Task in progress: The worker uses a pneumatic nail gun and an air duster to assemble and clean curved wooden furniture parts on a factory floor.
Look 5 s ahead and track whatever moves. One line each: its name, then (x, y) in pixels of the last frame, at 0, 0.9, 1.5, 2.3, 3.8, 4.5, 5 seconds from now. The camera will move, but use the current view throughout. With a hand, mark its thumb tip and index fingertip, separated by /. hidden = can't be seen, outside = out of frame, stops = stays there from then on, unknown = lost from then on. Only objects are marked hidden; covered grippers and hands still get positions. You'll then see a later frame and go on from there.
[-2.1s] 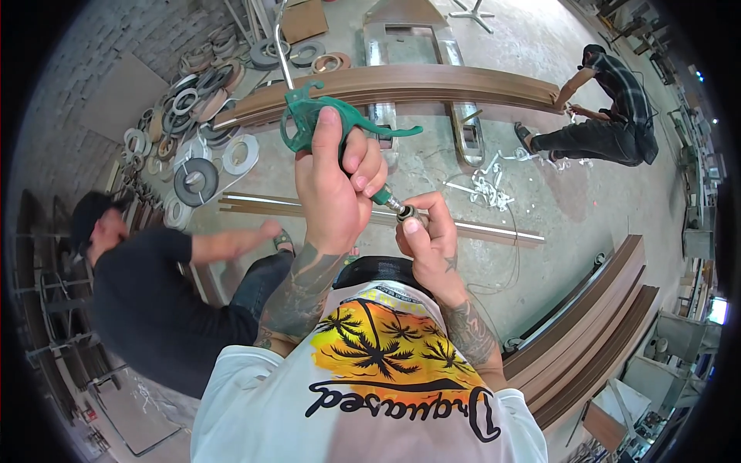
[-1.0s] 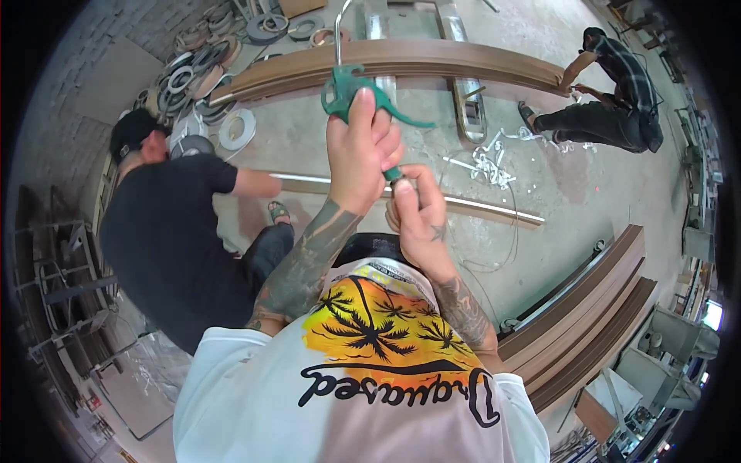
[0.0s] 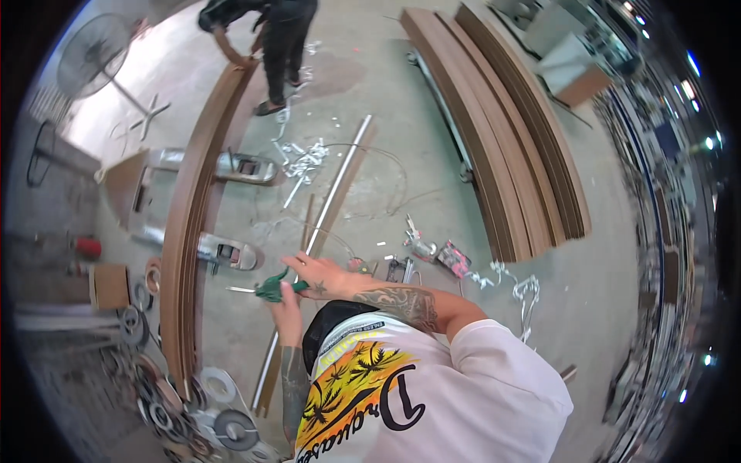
green air blow gun: (272, 288) (555, 191) (526, 266) (508, 118) (536, 113) (537, 96) (585, 182)
yellowish air hose with metal coupler: (376, 191) (437, 194) (454, 220) (456, 102) (457, 51) (487, 59) (519, 80)
left hand: (285, 282)/(283, 275) (344, 232)/(340, 231) (357, 165)/(351, 165) (389, 75)/(386, 80) (423, 23)/(420, 22) (452, 30)/(448, 31) (498, 48)/(497, 48)
right hand: (305, 291)/(287, 261) (542, 182)/(538, 178) (530, 262)/(514, 261) (510, 117)/(499, 120) (529, 111)/(523, 112) (536, 94)/(526, 97) (580, 176)/(568, 175)

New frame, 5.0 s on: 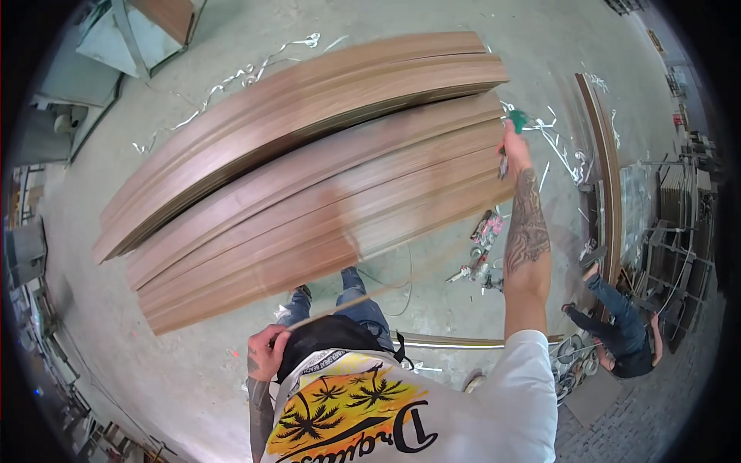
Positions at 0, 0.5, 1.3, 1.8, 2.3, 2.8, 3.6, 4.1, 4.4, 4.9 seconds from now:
green air blow gun: (516, 120) (378, 40) (251, 197) (400, 236) (484, 335) (496, 280) (283, 313) (299, 294) (484, 365) (500, 397)
yellowish air hose with metal coupler: (370, 296) (352, 313) (272, 353) (316, 399) (402, 379) (442, 387) (348, 392) (329, 405) (340, 394) (452, 437)
left hand: (284, 336)/(283, 334) (285, 344)/(284, 340) (196, 358)/(197, 355) (222, 361)/(223, 359) (355, 354)/(352, 351) (408, 371)/(404, 368) (298, 401)/(298, 398) (241, 407)/(247, 409) (243, 374)/(246, 371) (495, 394)/(501, 377)
right hand: (500, 119)/(494, 145) (374, 52)/(391, 68) (250, 210)/(273, 217) (371, 245)/(391, 260) (476, 331)/(465, 335) (492, 278)/(488, 291) (289, 320)/(303, 317) (296, 300)/(300, 302) (480, 349)/(469, 343) (485, 392)/(496, 385)

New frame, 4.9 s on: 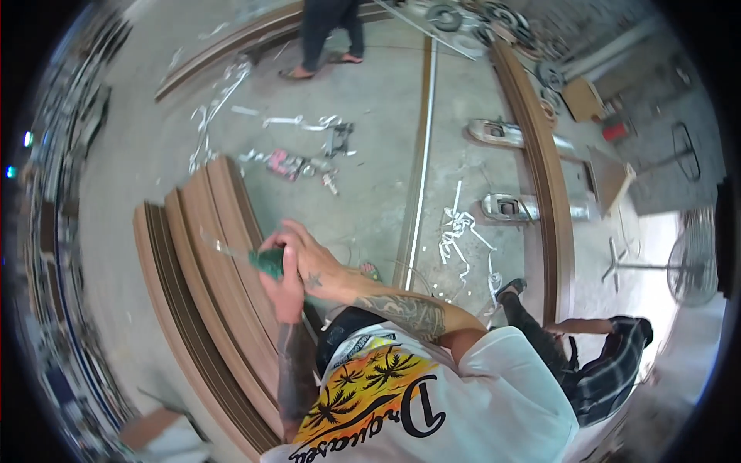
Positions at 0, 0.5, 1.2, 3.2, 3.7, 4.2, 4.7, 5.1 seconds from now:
green air blow gun: (267, 260) (252, 181) hidden (341, 218) (322, 200) stops
yellowish air hose with metal coupler: (417, 278) hidden hidden (418, 162) (412, 143) (396, 130) (329, 32) (345, 16)
black pneumatic nail gun: (339, 139) (339, 139) (339, 139) (339, 139) (339, 135) (337, 117) (279, 55) outside
left hand: (289, 250)/(278, 237) (226, 156)/(242, 156) (233, 96)/(250, 94) (344, 209)/(338, 216) (354, 142)/(347, 141) (348, 120)/(348, 124) (280, 58)/(286, 59) (364, 3)/(368, 6)
right hand: (284, 269)/(284, 245) (288, 187)/(289, 184) (262, 85)/(259, 87) (449, 91)/(452, 91) (469, 73)/(469, 71) (454, 65)/(454, 63) (332, 30)/(325, 35) (351, 15)/(348, 18)

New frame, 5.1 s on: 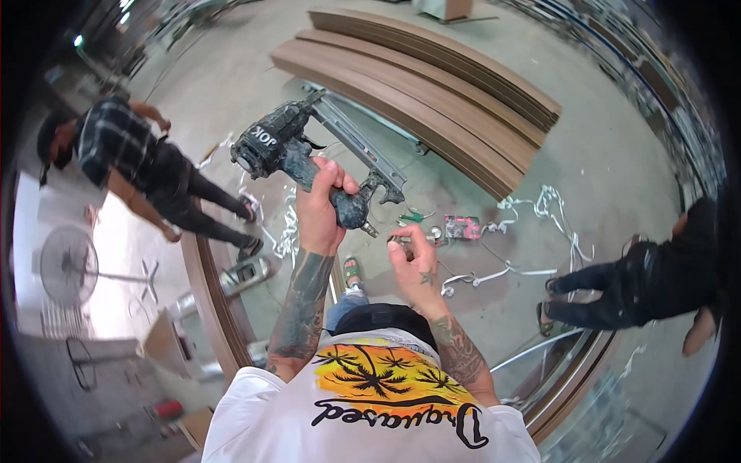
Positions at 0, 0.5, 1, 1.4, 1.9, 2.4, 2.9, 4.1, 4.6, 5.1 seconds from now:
yellowish air hose with metal coupler: (401, 241) (359, 221) (359, 229) (365, 255) (369, 247) (363, 233) (301, 193) (287, 236) (273, 310) (286, 304)
black pneumatic nail gun: (310, 160) (282, 149) (305, 166) (313, 191) (321, 185) (334, 169) (320, 144) (203, 241) (206, 267) (216, 265)
left hand: (330, 163)/(329, 172) (306, 155)/(304, 164) (326, 168)/(325, 175) (342, 194)/(339, 202) (347, 188)/(344, 193) (349, 173)/(341, 175) (330, 159)/(315, 149) (216, 227)/(223, 228) (219, 266)/(223, 264) (242, 283)/(236, 276)
right hand: (393, 245)/(395, 239) (352, 224)/(358, 221) (350, 229)/(358, 227) (359, 252)/(364, 252) (362, 251)/(363, 250) (355, 222)/(360, 213) (365, 192)/(355, 173) (288, 207)/(292, 212) (475, 228)/(475, 224) (437, 254)/(441, 259)

